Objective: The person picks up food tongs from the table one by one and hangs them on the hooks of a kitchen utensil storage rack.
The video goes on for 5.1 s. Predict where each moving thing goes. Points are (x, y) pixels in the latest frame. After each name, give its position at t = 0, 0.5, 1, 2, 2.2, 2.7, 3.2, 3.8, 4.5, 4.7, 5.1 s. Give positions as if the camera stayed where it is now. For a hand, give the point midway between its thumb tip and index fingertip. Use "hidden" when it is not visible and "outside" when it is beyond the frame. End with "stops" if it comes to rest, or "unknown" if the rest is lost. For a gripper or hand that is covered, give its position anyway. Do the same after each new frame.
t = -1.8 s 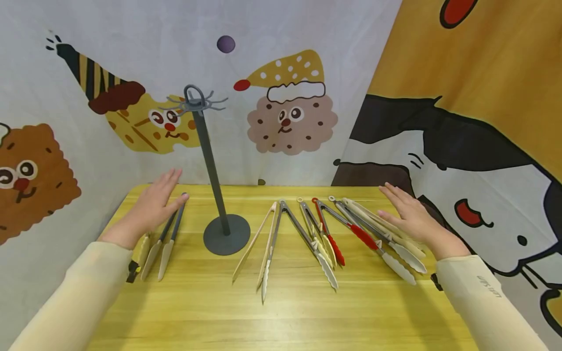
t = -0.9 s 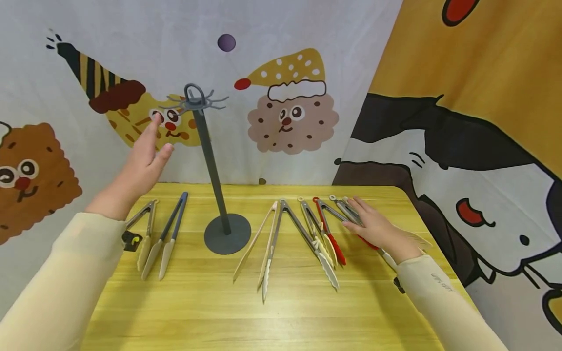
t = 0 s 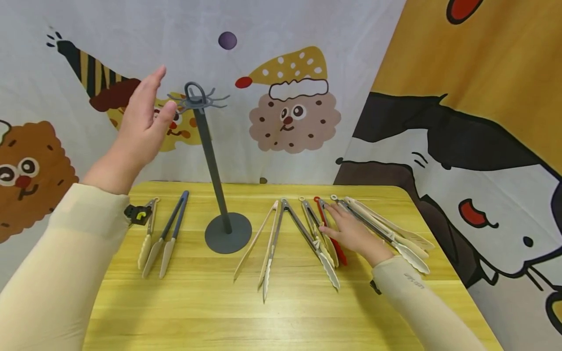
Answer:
left hand: (171, 83) (193, 93) (199, 97) (198, 93) stops
right hand: (325, 217) (313, 216) (300, 218) (293, 221) (291, 223) (287, 227) (287, 227) (289, 228) (287, 229) (287, 231) (290, 236)

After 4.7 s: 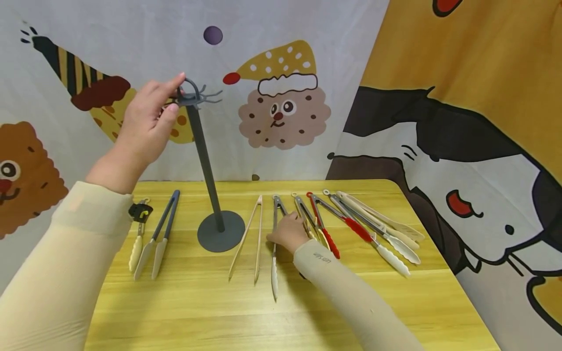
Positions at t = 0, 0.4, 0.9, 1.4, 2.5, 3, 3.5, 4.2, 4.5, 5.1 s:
steel tongs with white scalloped tips: (287, 242) (290, 243) (291, 243) (293, 241) (284, 207) (282, 197) (277, 186) (262, 166) (257, 158) (250, 158)
right hand: (280, 228) (283, 233) (287, 230) (289, 230) (282, 206) (280, 198) (276, 190) (263, 174) (258, 168) (252, 166)

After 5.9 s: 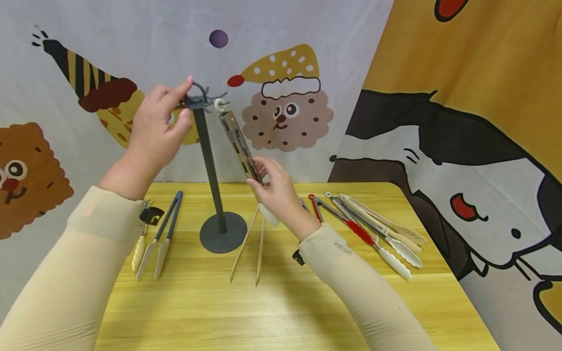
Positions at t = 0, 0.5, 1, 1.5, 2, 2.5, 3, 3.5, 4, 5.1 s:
steel tongs with white scalloped tips: (248, 162) (246, 162) (240, 162) (233, 165) (230, 165) (227, 164) (229, 161) (227, 163) stops
right hand: (250, 171) (248, 171) (242, 169) (232, 170) (228, 167) (227, 168) (249, 182) (257, 198) (258, 213) (253, 234)

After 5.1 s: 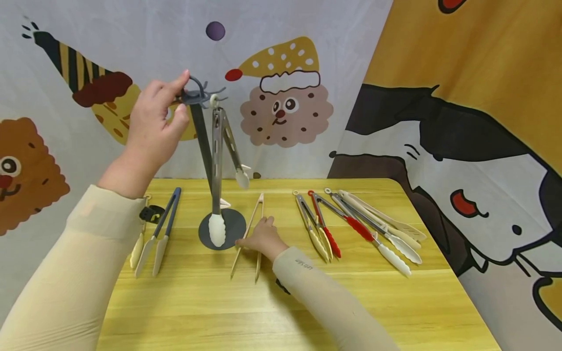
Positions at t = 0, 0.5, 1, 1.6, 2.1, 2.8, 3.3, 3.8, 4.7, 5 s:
beige plastic tongs: (253, 237) (260, 238) (268, 237) (275, 234) (278, 233) (281, 234) (281, 231) (280, 230) (284, 199) (282, 189)
right hand: (252, 231) (258, 233) (265, 236) (272, 236) (275, 236) (279, 239) (283, 236) (283, 232) (285, 203) (282, 196)

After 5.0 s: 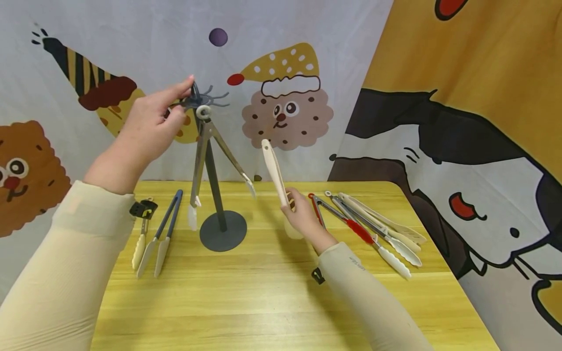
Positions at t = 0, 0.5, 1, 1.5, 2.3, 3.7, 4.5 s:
steel tongs with white scalloped tips: (217, 165) (218, 166) (217, 163) (216, 166) (214, 164) (208, 162) (205, 163)
beige plastic tongs: (282, 191) (274, 177) (271, 171) (268, 164) (258, 157) (235, 155) (229, 153)
right hand: (283, 198) (276, 189) (273, 184) (272, 179) (262, 173) (244, 175) (238, 171)

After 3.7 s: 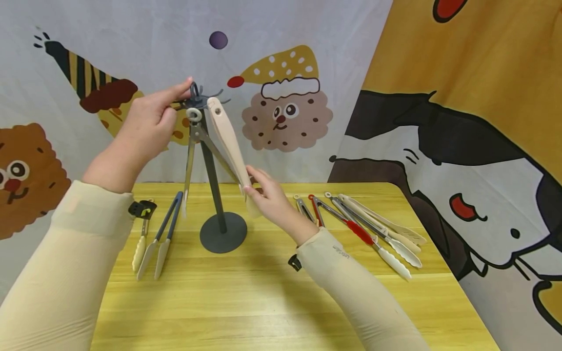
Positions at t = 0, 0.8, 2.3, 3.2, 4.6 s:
steel tongs with white scalloped tips: (208, 164) (205, 165) (200, 166) (194, 164) (194, 164)
small steel tongs with cream tips: (306, 214) (306, 214) (306, 214) (306, 214) (312, 230)
left hand: (180, 88) (180, 88) (183, 89) (192, 91) (190, 89)
right hand: (243, 176) (238, 173) (244, 178) (301, 190) (313, 225)

